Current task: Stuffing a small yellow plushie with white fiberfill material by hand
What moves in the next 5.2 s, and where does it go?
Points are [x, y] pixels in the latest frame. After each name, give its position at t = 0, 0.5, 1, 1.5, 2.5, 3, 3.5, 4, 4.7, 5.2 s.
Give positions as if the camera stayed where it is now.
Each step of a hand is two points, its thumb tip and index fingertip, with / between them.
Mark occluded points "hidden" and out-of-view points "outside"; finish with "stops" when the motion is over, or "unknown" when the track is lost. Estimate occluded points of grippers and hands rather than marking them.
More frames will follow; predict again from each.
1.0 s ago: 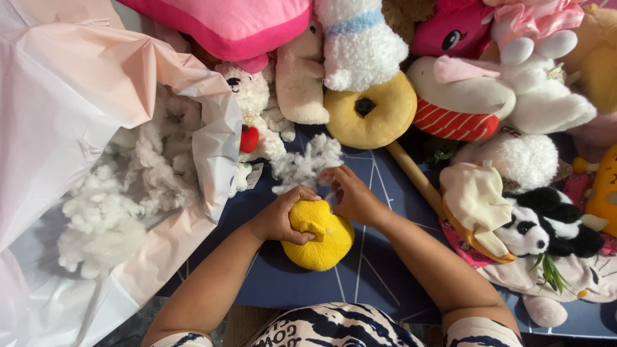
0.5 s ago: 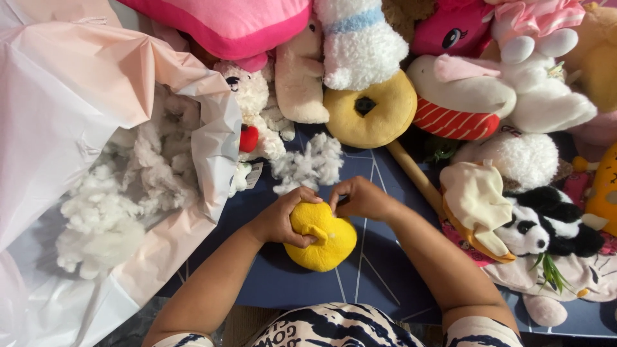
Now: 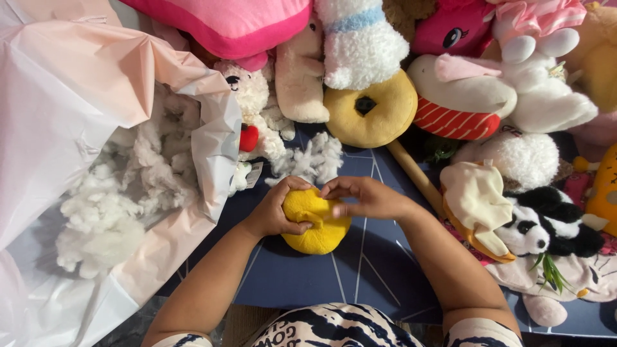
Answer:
small yellow plushie: [315, 222] [311, 202] [318, 214] [320, 216] [306, 208] [311, 225] [313, 258] [319, 205] [308, 197] [314, 197]
left hand: [309, 225]/[308, 188] [314, 213]/[300, 175] [321, 224]/[314, 184] [318, 205]/[303, 167] [304, 193]/[282, 181] [291, 178]/[276, 171] [295, 177]/[289, 172] [313, 231]/[306, 167] [313, 216]/[293, 158] [317, 211]/[294, 156]
right hand: [330, 214]/[320, 197] [315, 202]/[322, 172] [307, 206]/[322, 205] [324, 175]/[326, 166] [315, 198]/[314, 186] [327, 177]/[325, 195] [324, 265]/[305, 212] [334, 221]/[319, 177] [313, 201]/[322, 184] [327, 181]/[328, 177]

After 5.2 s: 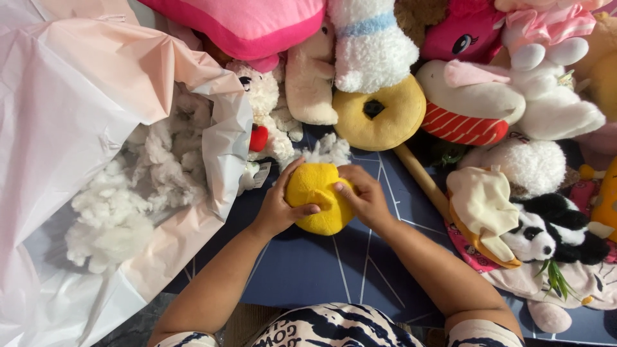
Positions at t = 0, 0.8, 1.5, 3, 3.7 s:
left hand: [324, 211]/[302, 157] [291, 173]/[294, 175] [313, 207]/[301, 158] [312, 207]/[304, 180] [320, 223]/[296, 166]
right hand: [334, 182]/[335, 178] [317, 210]/[327, 168] [337, 185]/[341, 148] [322, 208]/[336, 174] [324, 226]/[332, 173]

